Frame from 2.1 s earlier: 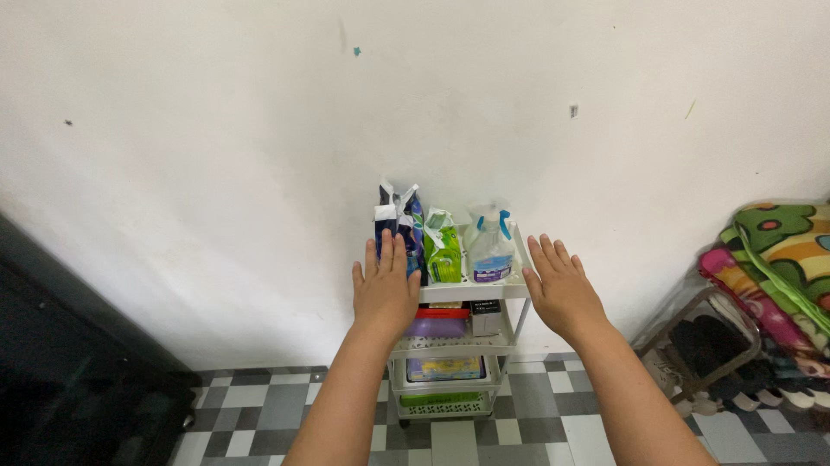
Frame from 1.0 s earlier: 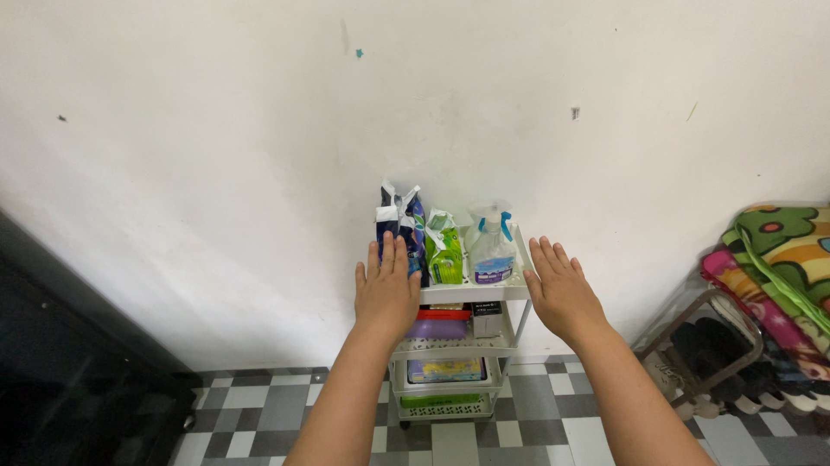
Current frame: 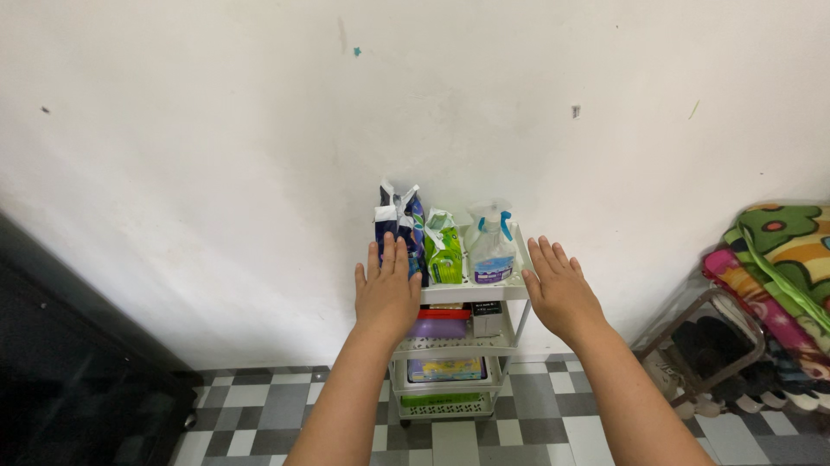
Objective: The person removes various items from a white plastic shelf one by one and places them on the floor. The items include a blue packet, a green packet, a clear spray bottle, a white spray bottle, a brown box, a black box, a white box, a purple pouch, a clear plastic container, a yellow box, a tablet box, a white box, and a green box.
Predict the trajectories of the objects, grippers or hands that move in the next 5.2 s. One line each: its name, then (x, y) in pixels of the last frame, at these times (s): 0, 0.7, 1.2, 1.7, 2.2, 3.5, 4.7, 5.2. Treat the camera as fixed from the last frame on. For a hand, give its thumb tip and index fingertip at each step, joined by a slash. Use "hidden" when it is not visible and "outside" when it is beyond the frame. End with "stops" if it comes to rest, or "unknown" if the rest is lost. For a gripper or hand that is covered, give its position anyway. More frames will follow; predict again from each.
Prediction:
left hand: (417, 275)/(398, 240) (416, 280)/(397, 245) (403, 284)/(370, 257) (412, 292)/(387, 265) (433, 281)/(409, 252) (443, 284)/(422, 255) (418, 268)/(386, 242) (398, 238)/(360, 214)
right hand: (526, 273)/(533, 242) (515, 277)/(522, 246) (465, 282)/(468, 253) (476, 287)/(479, 260) (491, 281)/(494, 253) (489, 281)/(502, 252) (463, 280)/(477, 248) (409, 245)/(424, 211)

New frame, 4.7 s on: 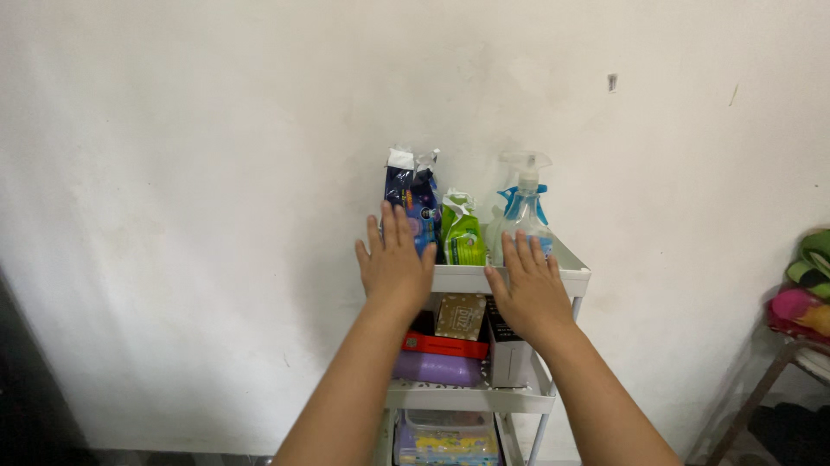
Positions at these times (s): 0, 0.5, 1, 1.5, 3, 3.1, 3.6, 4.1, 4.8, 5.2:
dark blue packet: (414, 202) (414, 202) (414, 202) (406, 193) outside outside outside outside outside outside
left hand: (431, 247)/(395, 209) (408, 225)/(367, 195) (412, 229)/(402, 209) (401, 226)/(393, 199) outside outside outside outside outside outside
right hand: (489, 270)/(509, 232) (422, 225)/(444, 191) (421, 224)/(434, 203) (416, 217)/(429, 192) outside/(119, 455) outside outside outside outside outside

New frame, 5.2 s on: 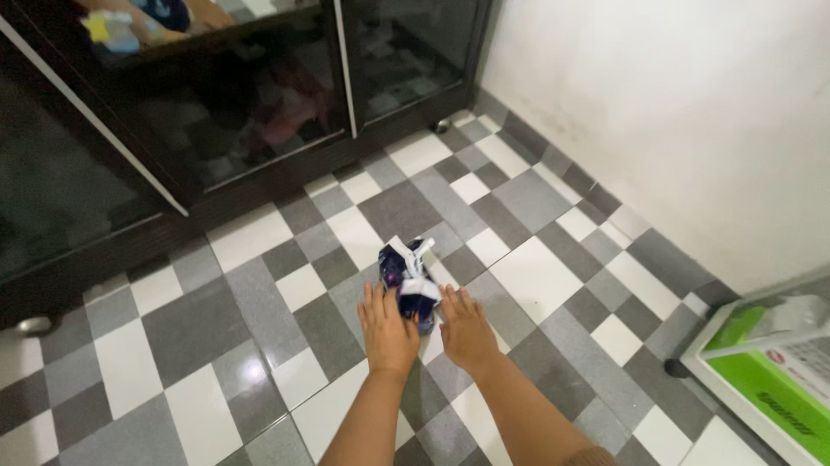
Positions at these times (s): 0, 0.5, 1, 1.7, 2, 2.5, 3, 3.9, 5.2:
left hand: (410, 321)/(392, 289) (544, 209)/(515, 170) outside unknown
right hand: (443, 325)/(443, 289) (567, 233)/(586, 190) outside unknown

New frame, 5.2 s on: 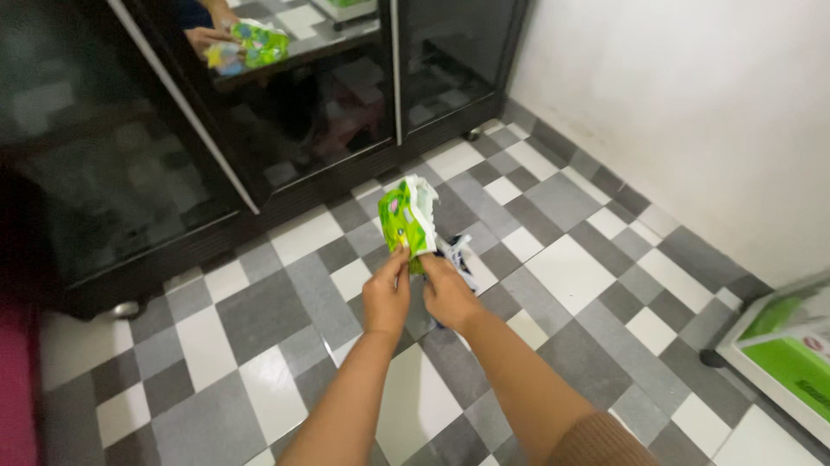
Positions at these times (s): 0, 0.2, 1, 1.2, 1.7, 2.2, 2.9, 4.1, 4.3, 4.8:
green packet: (407, 223) (398, 249) (408, 294) (394, 301) stops
left hand: (405, 261)/(407, 245) (393, 292)/(391, 278) (405, 311)/(399, 299) (427, 283)/(413, 261) (591, 225)/(569, 182) outside unknown
right hand: (430, 283)/(418, 255) (420, 310)/(408, 285) (431, 321)/(421, 288) (440, 301)/(435, 271) (604, 238)/(615, 195) outside unknown

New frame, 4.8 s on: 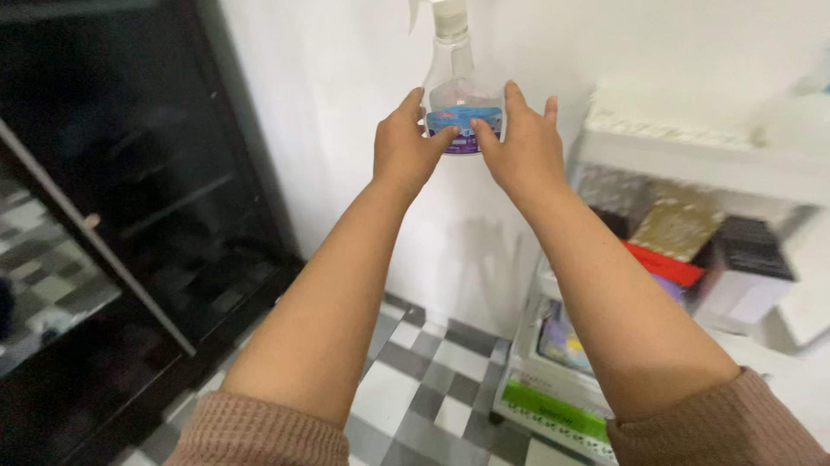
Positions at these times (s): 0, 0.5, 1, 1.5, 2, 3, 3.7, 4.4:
clear spray bottle: (460, 93) (303, 265) (275, 361) (286, 400) (290, 407) (261, 406) stops
left hand: (457, 134)/(418, 90) (317, 287)/(289, 254) (298, 377)/(273, 350) (303, 425)/(279, 400) (305, 434)/(281, 411) (328, 382)/(310, 371) (411, 248)/(391, 223) (726, 142)/(691, 100)
right hand: (476, 124)/(515, 80) (337, 280)/(354, 246) (311, 379)/(312, 343) (319, 423)/(314, 385) (321, 433)/(315, 393) (345, 388)/(348, 356) (434, 262)/(443, 222) (753, 149)/(819, 92)

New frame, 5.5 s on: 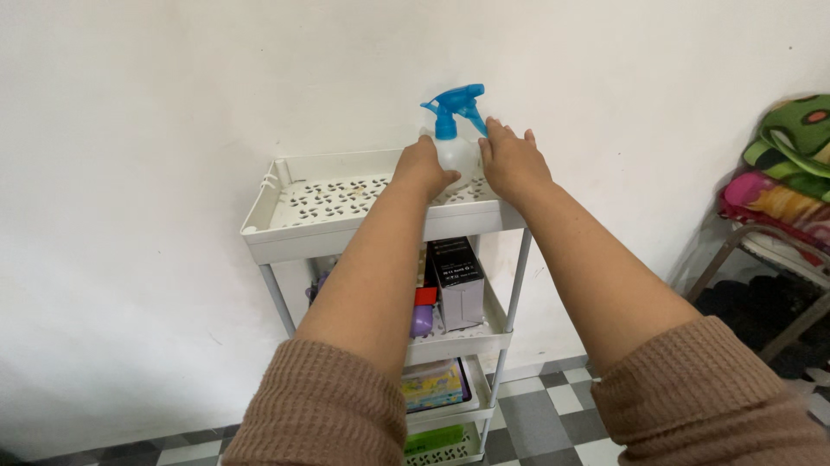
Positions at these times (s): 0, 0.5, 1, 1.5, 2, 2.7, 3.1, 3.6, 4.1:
white spray bottle with blue trigger: (450, 146) (461, 146) (449, 128) (220, 125) outside outside outside outside outside
left hand: (458, 180)/(430, 149) (476, 181)/(438, 143) (463, 167)/(425, 113) (262, 174)/(191, 97) (49, 365)/outside outside outside outside outside
right hand: (485, 142)/(491, 122) (490, 135)/(487, 130) (492, 120)/(489, 115) (280, 112)/(281, 100) (59, 305)/(57, 284) outside outside outside outside

